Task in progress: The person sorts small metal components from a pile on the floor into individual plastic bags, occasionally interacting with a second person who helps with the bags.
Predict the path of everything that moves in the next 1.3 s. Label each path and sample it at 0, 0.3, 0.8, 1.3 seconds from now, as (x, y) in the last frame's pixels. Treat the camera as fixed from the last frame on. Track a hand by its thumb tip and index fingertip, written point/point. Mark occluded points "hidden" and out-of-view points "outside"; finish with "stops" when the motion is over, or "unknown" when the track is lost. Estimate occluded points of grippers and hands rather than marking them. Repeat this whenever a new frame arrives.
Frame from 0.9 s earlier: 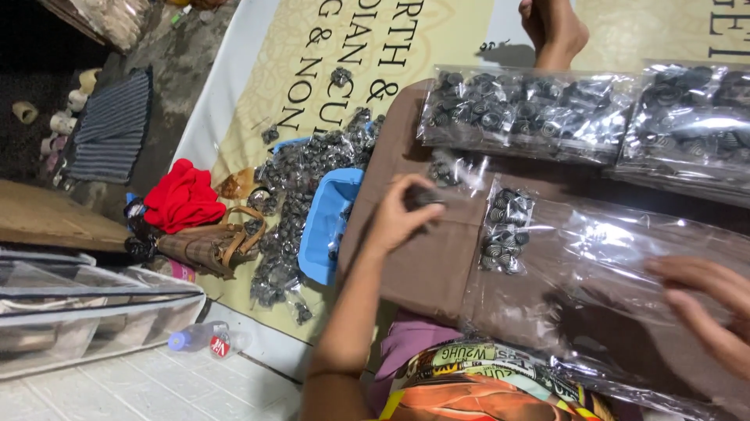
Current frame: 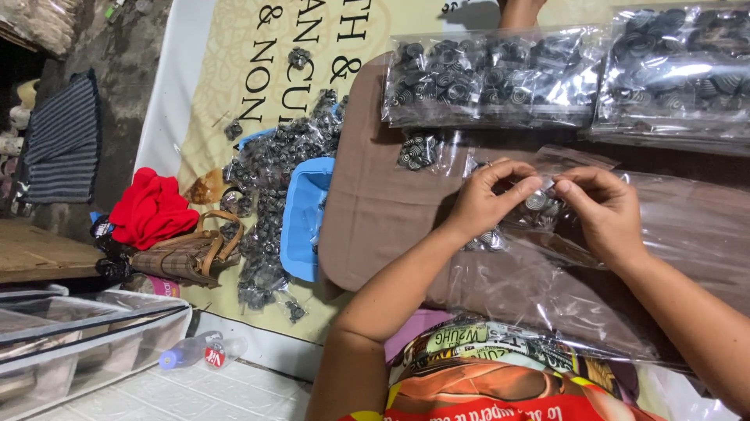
right hand: (560, 186)/(562, 181) (551, 198)/(550, 179) (559, 197)/(556, 184) (568, 196)/(565, 189)

